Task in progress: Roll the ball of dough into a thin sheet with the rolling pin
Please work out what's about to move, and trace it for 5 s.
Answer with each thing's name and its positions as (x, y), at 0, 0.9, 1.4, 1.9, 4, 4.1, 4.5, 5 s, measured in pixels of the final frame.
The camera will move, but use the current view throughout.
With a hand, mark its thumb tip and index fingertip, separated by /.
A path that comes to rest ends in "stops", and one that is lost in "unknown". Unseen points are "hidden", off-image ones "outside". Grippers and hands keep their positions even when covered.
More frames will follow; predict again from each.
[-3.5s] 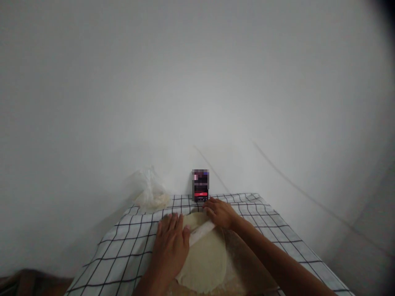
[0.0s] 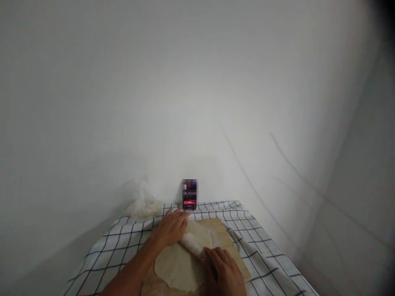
wooden rolling pin: (193, 247) (183, 265) (192, 255) (195, 253) hidden (198, 251) (198, 261) (229, 220)
left hand: (186, 221)/(191, 216) (163, 263)/(171, 247) (182, 229)/(186, 217) (188, 227)/(193, 217) (184, 187)/(181, 186) (182, 188)/(180, 190) (175, 220)/(175, 228) (180, 222)/(178, 223)
right hand: (206, 260)/(201, 254) (204, 278)/(200, 261) (207, 271)/(201, 258) unknown

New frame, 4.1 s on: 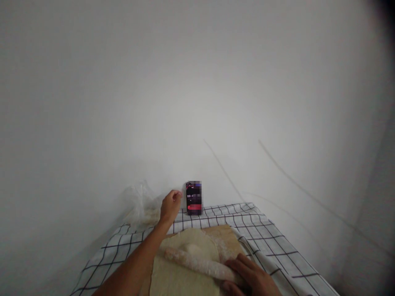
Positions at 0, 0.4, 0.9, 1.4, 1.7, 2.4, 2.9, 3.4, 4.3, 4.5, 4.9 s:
wooden rolling pin: (202, 266) (200, 280) (237, 228) (236, 229) (238, 229) (239, 225) (239, 226) (197, 262) (201, 264) (203, 270) (197, 255)
flattened sheet of dough: (187, 261) (187, 261) (187, 269) (188, 269) (190, 277) (193, 272) (193, 275) (187, 271) stops
left hand: (183, 191)/(182, 194) (172, 230)/(173, 238) (182, 230)/(181, 231) (191, 223)/(189, 227) (198, 222)/(190, 233) (221, 232)/(207, 231) (194, 259)/(196, 240) (184, 250)/(189, 244) (185, 263)/(186, 242) (187, 276)/(189, 248) (184, 246)/(183, 232)
right hand: (225, 284)/(221, 271) (229, 293)/(223, 279) (251, 254)/(246, 247) (253, 251)/(246, 247) (253, 250)/(247, 247) (253, 247)/(247, 245) (253, 250)/(247, 247) (213, 261)/(225, 266) (218, 245)/(211, 234) (224, 257)/(216, 243) (208, 228)/(203, 222)

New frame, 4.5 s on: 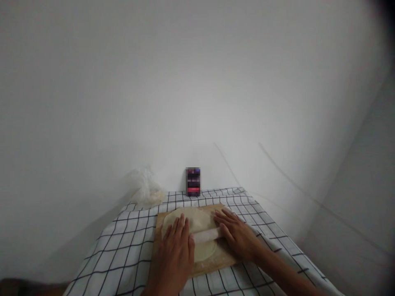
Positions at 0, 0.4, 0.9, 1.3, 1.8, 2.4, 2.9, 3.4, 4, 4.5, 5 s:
wooden rolling pin: (203, 236) (197, 226) (203, 233) (210, 246) (198, 223) (209, 241) (207, 238) (200, 225) (210, 249) (202, 229) (202, 228)
left hand: (191, 239)/(192, 221) (187, 220)/(185, 210) (194, 233)/(192, 215) (195, 258)/(198, 232) (185, 217)/(186, 209) (197, 244)/(195, 221) (197, 239)/(195, 219) (190, 221)/(191, 209) (202, 266)/(205, 237) (194, 231)/(194, 214) (192, 221)/(189, 208)
right hand: (220, 227)/(213, 218) (206, 206)/(202, 202) (216, 220)/(209, 212) (226, 248)/(220, 228) (205, 203)/(203, 199) (223, 242)/(217, 224) (218, 231)/(214, 217) (207, 205)/(202, 202) (224, 259)/(215, 239) (206, 206)/(203, 206) (210, 212)/(206, 208)

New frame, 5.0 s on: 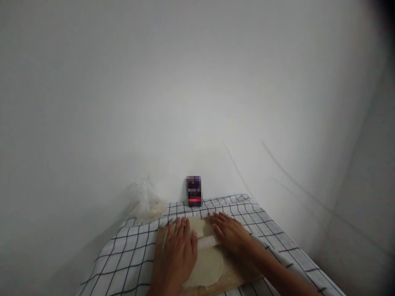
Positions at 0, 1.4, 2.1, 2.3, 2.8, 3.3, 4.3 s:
wooden rolling pin: (205, 243) (210, 237) (222, 261) (213, 247) (212, 250) (213, 255) (213, 248)
left hand: (193, 235)/(190, 221) (203, 233)/(196, 219) (218, 282)/(213, 248) (198, 240)/(198, 224) (210, 223)/(213, 216) (207, 228)/(203, 215) (210, 223)/(208, 213)
right hand: (213, 224)/(208, 220) (216, 218)/(210, 214) (232, 268)/(234, 262) (227, 252)/(231, 259) (225, 248)/(230, 264) (228, 251)/(229, 264) (232, 245)/(232, 259)

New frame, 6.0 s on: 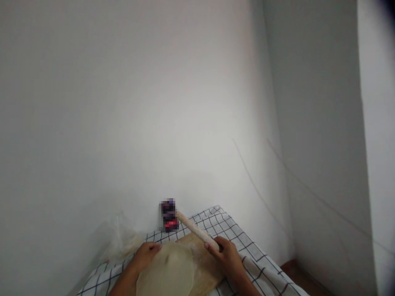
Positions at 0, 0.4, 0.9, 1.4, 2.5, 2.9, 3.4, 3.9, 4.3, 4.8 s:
wooden rolling pin: (199, 233) (201, 235) (200, 233) (203, 231) (201, 233) (202, 232) (208, 230) (170, 266) (175, 264) (180, 268)
flattened sheet of dough: hidden (168, 272) (170, 272) (157, 282) (167, 279) (167, 283) stops
right hand: (206, 243)/(213, 252) (207, 244)/(212, 253) (207, 243)/(212, 251) (209, 241)/(215, 252) (207, 243)/(215, 256) (208, 245)/(215, 256) (209, 245)/(214, 255) (182, 258)/(200, 257) (181, 238)/(193, 246) (191, 248)/(188, 245)

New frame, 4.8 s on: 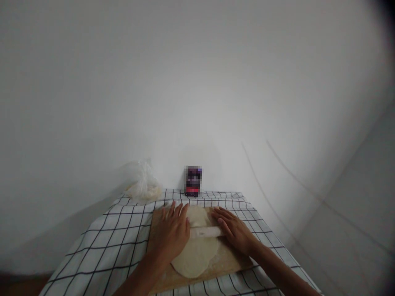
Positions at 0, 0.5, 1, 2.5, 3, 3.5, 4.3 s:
wooden rolling pin: (202, 233) (199, 228) (208, 241) (205, 226) (206, 230) (211, 241) (209, 231)
left hand: (185, 220)/(189, 207) (183, 221)/(186, 208) (193, 233)/(194, 219) (197, 221)/(191, 209) (199, 223)/(193, 209) (202, 245)/(200, 221) (202, 224)/(197, 210)
right hand: (219, 221)/(211, 215) (208, 205)/(204, 205) (223, 236)/(216, 225) (213, 206)/(210, 209) (218, 214)/(212, 211) (226, 238)/(219, 230) (219, 216)/(214, 213)

